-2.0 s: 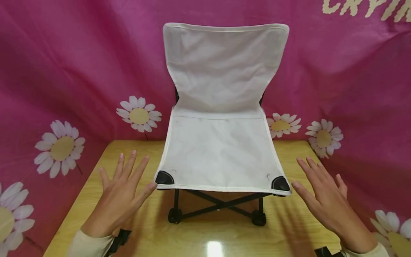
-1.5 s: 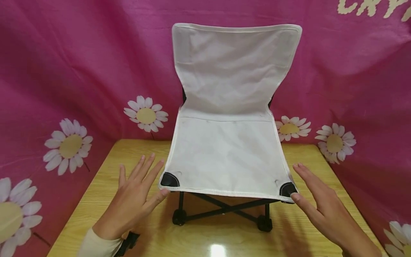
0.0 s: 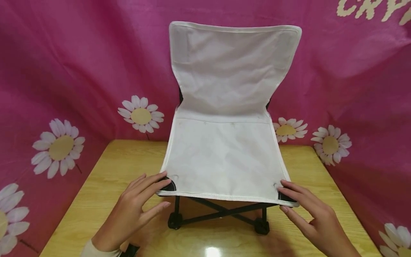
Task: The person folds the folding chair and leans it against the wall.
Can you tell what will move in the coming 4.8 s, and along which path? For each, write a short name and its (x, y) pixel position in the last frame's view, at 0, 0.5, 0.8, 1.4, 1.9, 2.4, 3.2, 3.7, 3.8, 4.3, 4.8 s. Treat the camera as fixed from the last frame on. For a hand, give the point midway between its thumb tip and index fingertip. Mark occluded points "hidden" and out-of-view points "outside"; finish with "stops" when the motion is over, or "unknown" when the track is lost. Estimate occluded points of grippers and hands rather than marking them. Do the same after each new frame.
left hand: (174, 190) (173, 188) (172, 188) (173, 187) (174, 186) (176, 186) (178, 185) stops

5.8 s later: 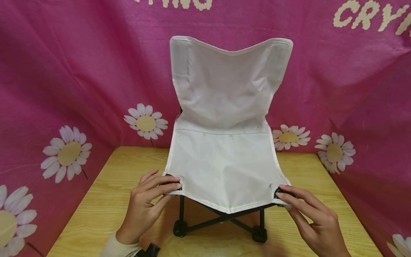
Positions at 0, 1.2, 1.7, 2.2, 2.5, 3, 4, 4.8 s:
right hand: (281, 196) (278, 194) (278, 192) (278, 191) (277, 191) (276, 189) (272, 188) (271, 188)

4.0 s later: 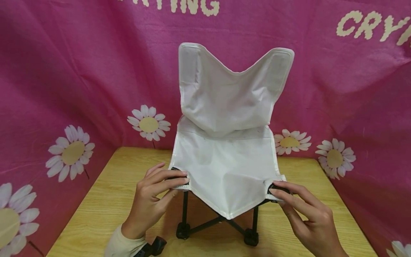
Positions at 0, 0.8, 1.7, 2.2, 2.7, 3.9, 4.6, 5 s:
left hand: (189, 181) (190, 181) (191, 180) (192, 181) (192, 180) (194, 179) stops

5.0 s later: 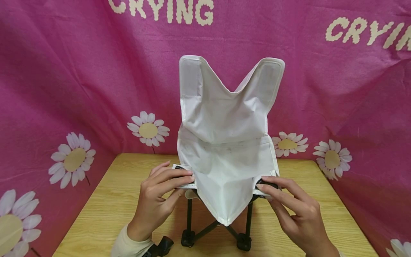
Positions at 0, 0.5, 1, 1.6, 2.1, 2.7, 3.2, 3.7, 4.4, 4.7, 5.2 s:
right hand: (265, 190) (264, 189) (263, 189) (263, 189) (262, 189) (261, 188) (261, 188) (261, 188) (259, 188) stops

